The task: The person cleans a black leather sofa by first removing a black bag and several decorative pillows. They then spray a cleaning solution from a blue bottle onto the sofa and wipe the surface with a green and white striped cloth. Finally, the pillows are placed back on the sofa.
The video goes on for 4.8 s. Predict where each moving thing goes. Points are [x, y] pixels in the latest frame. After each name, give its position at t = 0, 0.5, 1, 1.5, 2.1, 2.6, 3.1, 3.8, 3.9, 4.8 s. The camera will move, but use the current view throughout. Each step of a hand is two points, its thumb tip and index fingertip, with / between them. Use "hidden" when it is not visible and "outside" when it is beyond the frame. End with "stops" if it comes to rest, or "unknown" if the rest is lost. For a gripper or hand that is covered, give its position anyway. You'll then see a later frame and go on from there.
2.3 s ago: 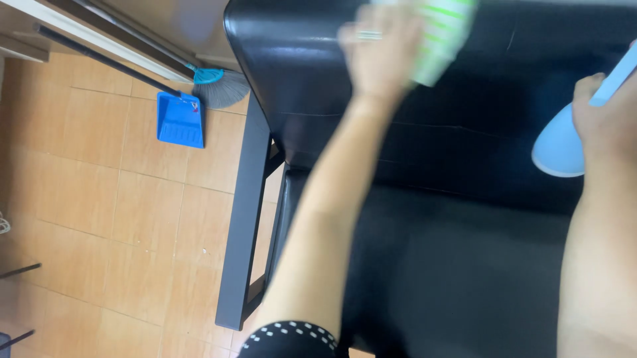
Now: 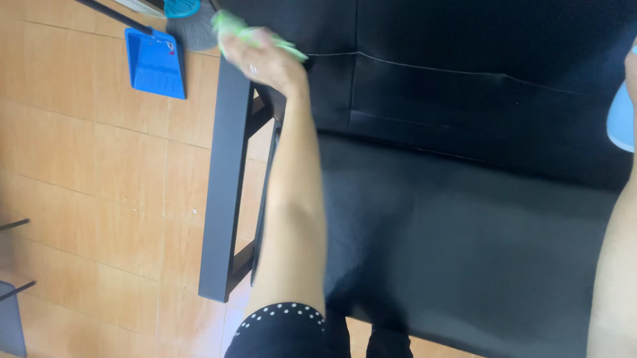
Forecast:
green and white striped cloth: [249, 35] [410, 45] [435, 87] [405, 109] [323, 122] [294, 115] [362, 153] [356, 163] [361, 167] [307, 152]
light blue spray bottle: hidden hidden [492, 184] [434, 236] [437, 234] stops
left hand: [290, 26]/[250, 10] [421, 65]/[418, 31] [461, 109]/[457, 73] [445, 130]/[438, 105] [349, 115]/[322, 119] [317, 119]/[283, 110] [358, 152]/[349, 145] [367, 167]/[350, 153] [372, 184]/[369, 164] [309, 151]/[307, 144]

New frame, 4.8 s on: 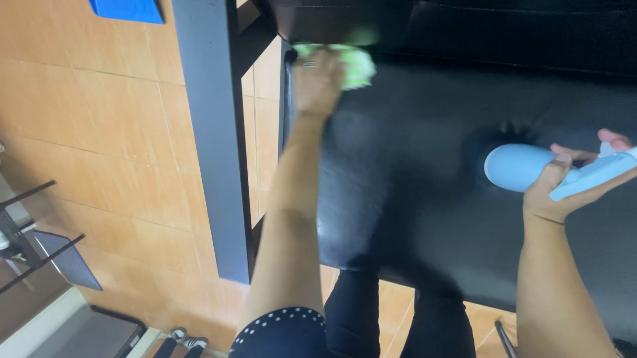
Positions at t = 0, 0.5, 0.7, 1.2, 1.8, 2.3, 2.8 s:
green and white striped cloth: [338, 66] [503, 91] [394, 71] [584, 74] outside outside outside
light blue spray bottle: [545, 170] [544, 175] [555, 174] outside outside outside outside
left hand: [341, 64]/[337, 53] [503, 100]/[514, 70] [409, 83]/[404, 58] [604, 92]/[592, 68] outside outside outside
right hand: [563, 163]/[618, 149] [552, 156]/[607, 142] [565, 156]/[625, 143] outside outside outside outside

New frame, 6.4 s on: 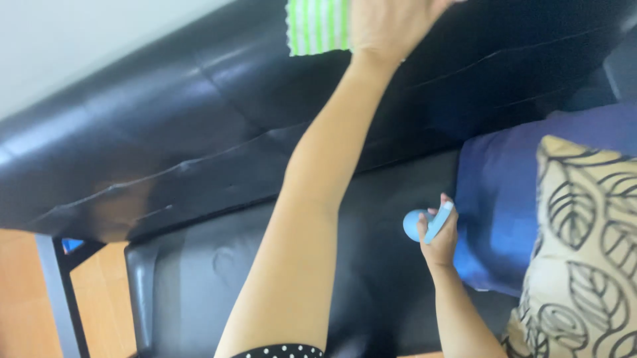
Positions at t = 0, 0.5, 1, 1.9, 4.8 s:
light blue spray bottle: [424, 224] [435, 225] [439, 222] [440, 221] [340, 216]
right hand: [419, 217]/[441, 198] [430, 221]/[450, 205] [434, 217]/[453, 204] [433, 213]/[456, 199] [341, 210]/[350, 199]

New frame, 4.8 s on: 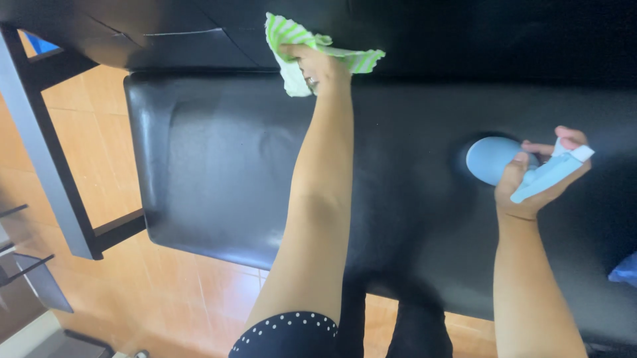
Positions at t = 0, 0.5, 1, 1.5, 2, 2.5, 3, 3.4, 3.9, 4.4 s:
green and white striped cloth: hidden hidden [267, 24] [452, 55] [269, 78] [280, 140] [391, 146] [218, 146] [413, 118] [223, 109]
light blue spray bottle: [514, 166] [514, 172] [517, 174] [516, 175] [511, 175] [508, 178] [516, 179] [509, 179] [519, 184] [511, 182]
right hand: [517, 156]/[560, 147] [513, 154]/[556, 145] [517, 160]/[561, 150] [512, 162]/[553, 152] [515, 163]/[559, 154] [528, 174]/[536, 164] [538, 172]/[536, 163] [534, 169]/[530, 164] [544, 176]/[541, 172] [534, 173]/[530, 172]

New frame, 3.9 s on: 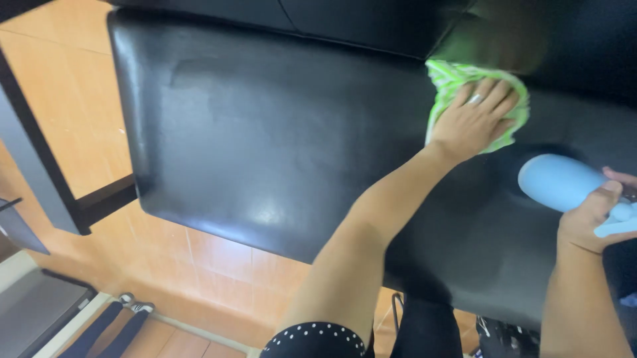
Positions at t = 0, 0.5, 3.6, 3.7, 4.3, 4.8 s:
green and white striped cloth: [478, 104] [239, 64] hidden [605, 42] [421, 68] [477, 103]
light blue spray bottle: [575, 190] [575, 191] [468, 151] [487, 186] [613, 272] outside
left hand: [504, 121]/[507, 89] [281, 48]/[252, 35] unknown
right hand: [609, 187]/[604, 180] [612, 187]/[600, 183] [460, 140]/[507, 124] [491, 173]/[537, 159] outside outside

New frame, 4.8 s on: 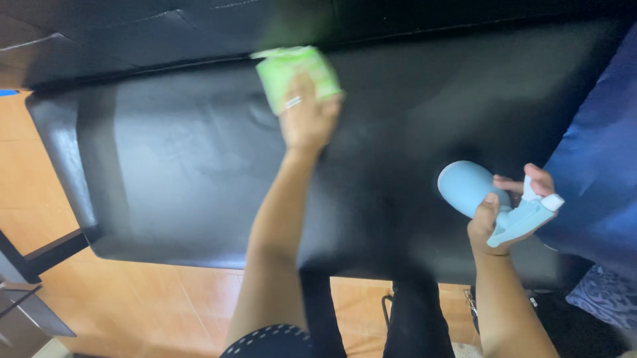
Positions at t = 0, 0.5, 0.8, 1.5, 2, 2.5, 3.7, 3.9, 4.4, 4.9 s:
green and white striped cloth: [297, 80] [454, 83] [273, 70] [277, 46] [494, 23] [382, 127] [291, 187] [183, 209] [289, 196] [192, 245]
light blue spray bottle: [488, 201] [485, 202] [482, 198] [484, 195] [487, 199] [501, 241] [336, 278] [308, 288] [353, 326] [372, 341]
left hand: [337, 100]/[308, 76] [452, 131]/[446, 108] [261, 75]/[256, 65] [231, 52]/[271, 21] [429, 20]/outside [423, 143]/[422, 109] [314, 213]/[312, 186] [209, 199]/[190, 184] [297, 201]/[290, 185] [226, 240]/[208, 226]
right hand: [489, 195]/[536, 184] [482, 195]/[531, 183] [478, 193]/[524, 178] [474, 192]/[516, 180] [474, 194]/[515, 183] [494, 243]/[532, 233] [324, 279]/[322, 245] [285, 286]/[287, 263] [353, 315]/[358, 298] [378, 333]/[390, 332]

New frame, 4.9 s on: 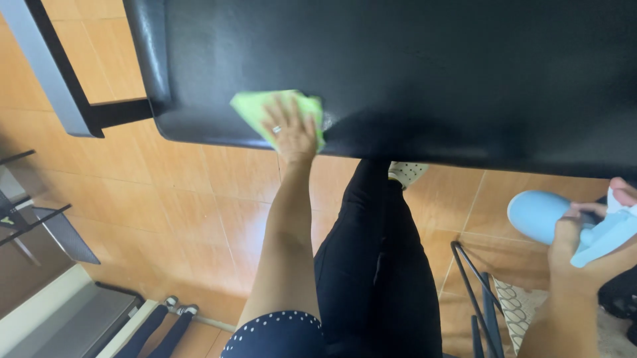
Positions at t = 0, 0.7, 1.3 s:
green and white striped cloth: [281, 116] [303, 55] [180, 121]
light blue spray bottle: [562, 223] [478, 143] [365, 71]
left hand: [322, 115]/[303, 93] [330, 68]/[319, 34] [170, 117]/[163, 128]
right hand: [573, 213]/[615, 201] [494, 161]/[494, 151] [380, 56]/[389, 54]

